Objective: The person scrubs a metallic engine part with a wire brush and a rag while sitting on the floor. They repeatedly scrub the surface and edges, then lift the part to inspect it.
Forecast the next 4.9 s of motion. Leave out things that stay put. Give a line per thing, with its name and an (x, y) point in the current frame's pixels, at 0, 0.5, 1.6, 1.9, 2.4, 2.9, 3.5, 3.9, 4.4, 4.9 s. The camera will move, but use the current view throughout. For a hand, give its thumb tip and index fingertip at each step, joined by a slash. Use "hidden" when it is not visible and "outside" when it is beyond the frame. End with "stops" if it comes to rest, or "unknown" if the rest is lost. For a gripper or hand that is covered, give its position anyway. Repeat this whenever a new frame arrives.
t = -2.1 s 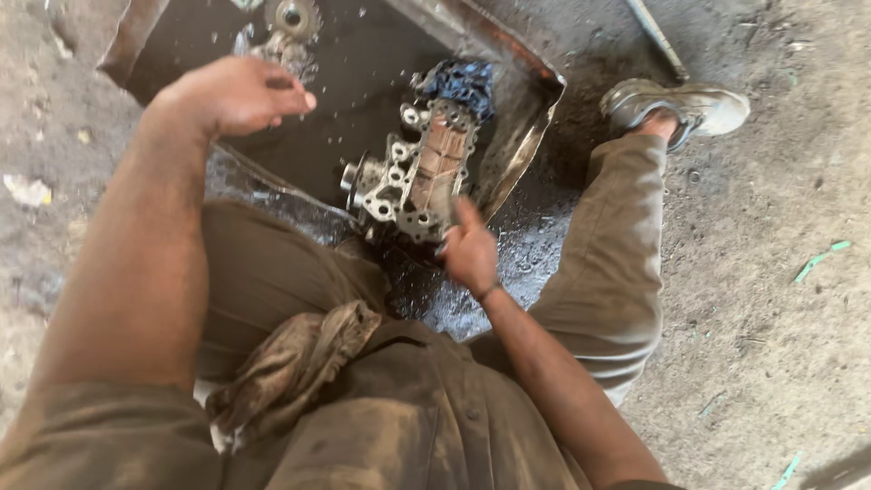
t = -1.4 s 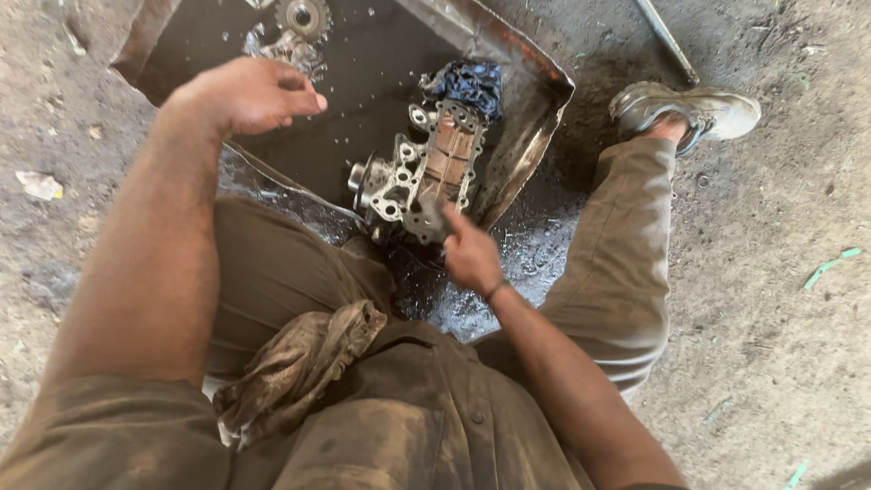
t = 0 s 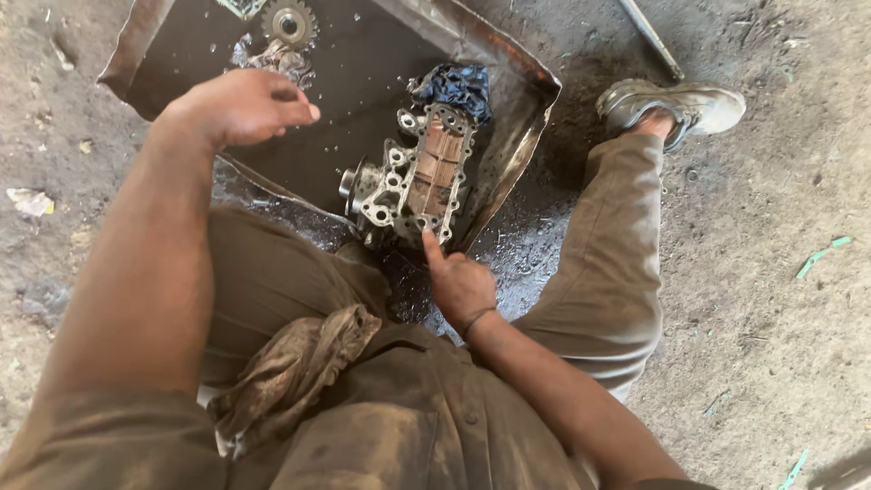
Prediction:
scraper knife: (425, 234) (429, 230) (436, 228) (432, 229) (427, 231) (432, 222) (425, 232) (459, 212) (461, 228) (476, 236)
left hand: (313, 115)/(299, 111) (310, 110)/(298, 105) (310, 107)/(299, 107) (307, 105)/(298, 102) (307, 105)/(296, 105) (310, 108)/(296, 99) (311, 107)/(299, 109) (312, 110)/(298, 109) (391, 168)/(371, 145) (406, 173)/(372, 165)
right hand: (450, 262)/(429, 222) (447, 258)/(435, 217) (453, 260)/(442, 220) (448, 255)/(434, 213) (445, 263)/(433, 223) (451, 257)/(438, 219) (444, 268)/(433, 227) (468, 230)/(466, 196) (467, 245)/(465, 228) (480, 253)/(477, 239)

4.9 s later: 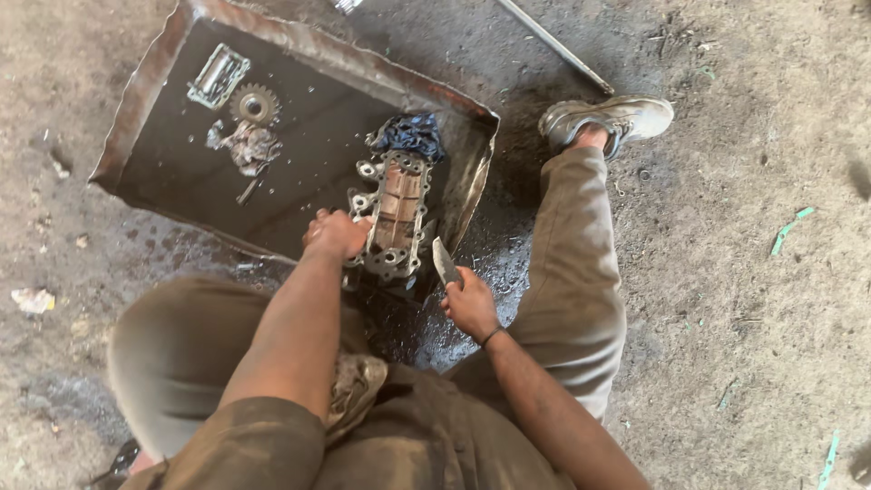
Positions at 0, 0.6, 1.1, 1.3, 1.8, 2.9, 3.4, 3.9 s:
metal engine part with copper-colored core: (389, 215) (401, 223) (394, 228) (390, 225) (385, 227) (391, 229) stops
scraper knife: (446, 267) (455, 244) (467, 244) (466, 247) (439, 268) (434, 279) (432, 274) (431, 268)
left hand: (370, 219)/(339, 216) (372, 229)/(350, 219) (362, 245)/(344, 230) (354, 252)/(337, 240) (363, 235)/(349, 220) (430, 268)/(396, 233) (431, 265)/(391, 224) (429, 258)/(391, 226)
right hand: (452, 283)/(449, 269) (460, 264)/(461, 251) (470, 261)/(467, 250) (470, 264)/(467, 254) (454, 301)/(456, 288) (445, 303)/(446, 299) (446, 295)/(447, 291) (442, 288)/(443, 286)

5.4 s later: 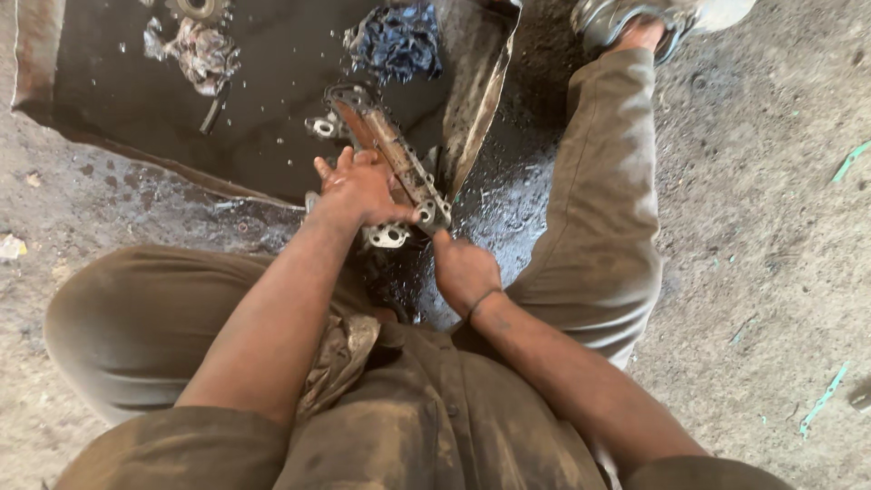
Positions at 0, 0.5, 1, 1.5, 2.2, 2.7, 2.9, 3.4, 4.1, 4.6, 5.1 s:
scraper knife: (435, 229) (436, 222) (432, 220) (428, 217) (439, 217) (437, 214) (439, 212) (437, 201) (440, 212) (441, 212) (451, 208)
left hand: (413, 222)/(389, 185) (416, 218)/(391, 186) (413, 212)/(387, 189) (414, 218)/(388, 188) (416, 211)/(391, 184) (420, 206)/(392, 185) (416, 212)/(392, 183) (419, 203)/(395, 176) (423, 202)/(398, 182) (423, 203)/(395, 174) (421, 184)/(393, 168)
right hand: (447, 252)/(446, 246) (446, 247)/(447, 246) (441, 245)/(443, 243) (438, 240)/(441, 239) (446, 243)/(448, 241) (444, 233)/(447, 232) (448, 238)/(450, 237) (443, 222)/(445, 221) (450, 234)/(452, 233) (444, 235)/(448, 232) (458, 232)/(465, 225)

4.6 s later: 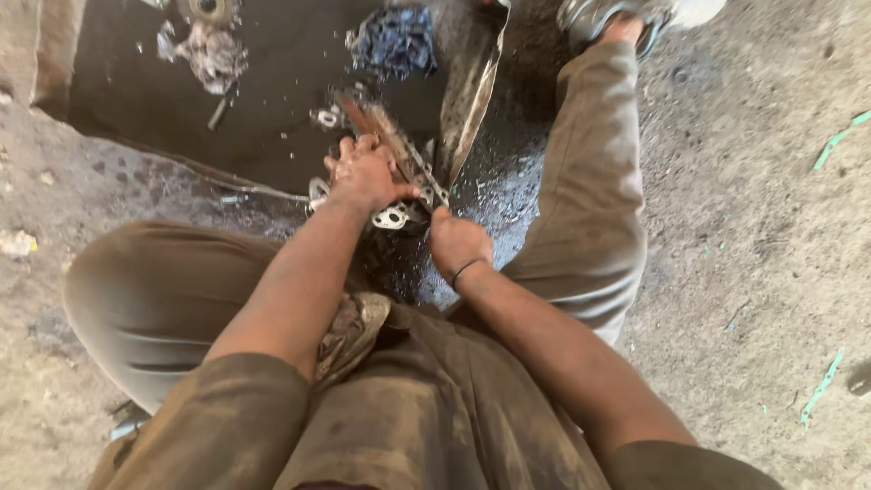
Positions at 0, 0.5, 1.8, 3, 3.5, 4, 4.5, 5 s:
metal engine part with copper-colored core: (384, 155) (380, 155) (370, 152) stops
scraper knife: (435, 207) (445, 203) (422, 188) (401, 195) (421, 179) (417, 205) (437, 188) (452, 180)
left hand: (417, 198)/(389, 170) (415, 179)/(387, 164) (346, 174)/(326, 154) (348, 183)/(336, 174) (349, 183)/(338, 177) (357, 193)/(337, 176) (384, 237)/(333, 173) (385, 238)/(333, 176)
right hand: (439, 230)/(443, 227) (453, 227)/(460, 220) (434, 208)/(434, 197) (425, 230)/(406, 186) (437, 229)/(435, 176) (427, 232)/(424, 191) (434, 210)/(446, 171) (449, 213)/(462, 171)

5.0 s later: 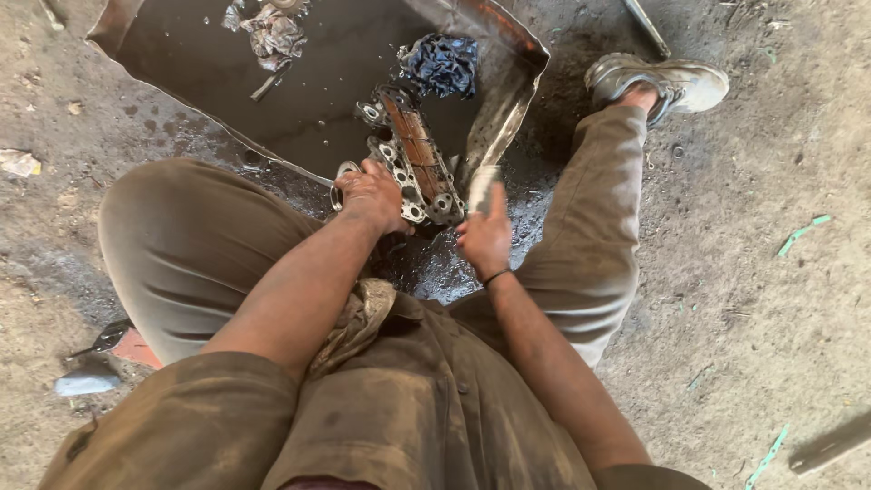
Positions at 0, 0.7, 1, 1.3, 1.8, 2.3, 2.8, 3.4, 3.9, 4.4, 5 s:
scraper knife: (480, 193) (435, 217) (445, 216) (438, 214) (461, 187) (468, 180) (463, 178) (445, 199) (451, 181) stops
right hand: (474, 222)/(490, 187) (442, 240)/(448, 201) (454, 238)/(459, 196) (447, 238)/(448, 199) (465, 227)/(464, 199) (462, 215)/(484, 176) (462, 220)/(478, 177) (454, 236)/(450, 189) (454, 221)/(458, 180) (456, 238)/(460, 184) (464, 232)/(458, 189)

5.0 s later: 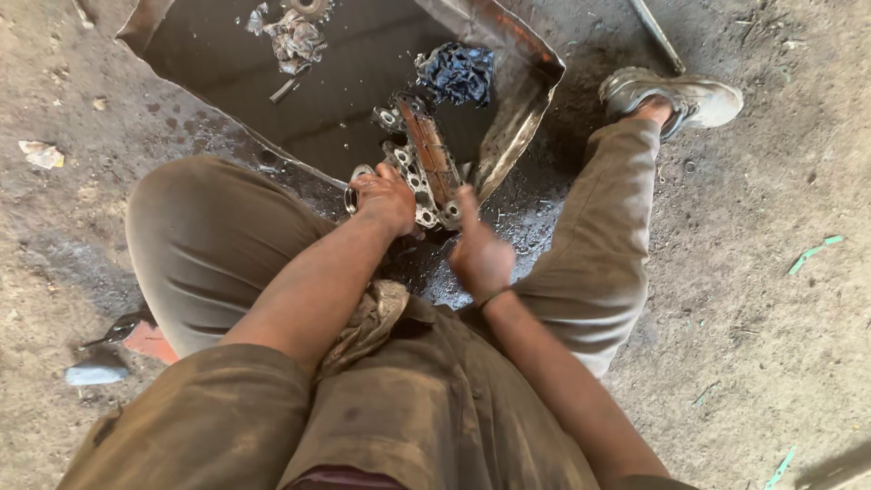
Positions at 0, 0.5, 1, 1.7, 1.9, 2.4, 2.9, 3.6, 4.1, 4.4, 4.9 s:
scraper knife: (461, 191) (481, 190) (459, 207) (476, 193) (477, 191) (479, 202) (463, 207) (464, 224) (494, 215) (463, 223) (506, 211)
right hand: (475, 236)/(471, 193) (476, 244)/(488, 190) (465, 250)/(469, 200) (475, 235)/(485, 193) (475, 233)/(491, 192) (479, 234)/(488, 199) (470, 236)/(474, 204) (463, 244)/(475, 209) (459, 237)/(461, 212) (465, 241)/(471, 212) (489, 226)/(512, 200)

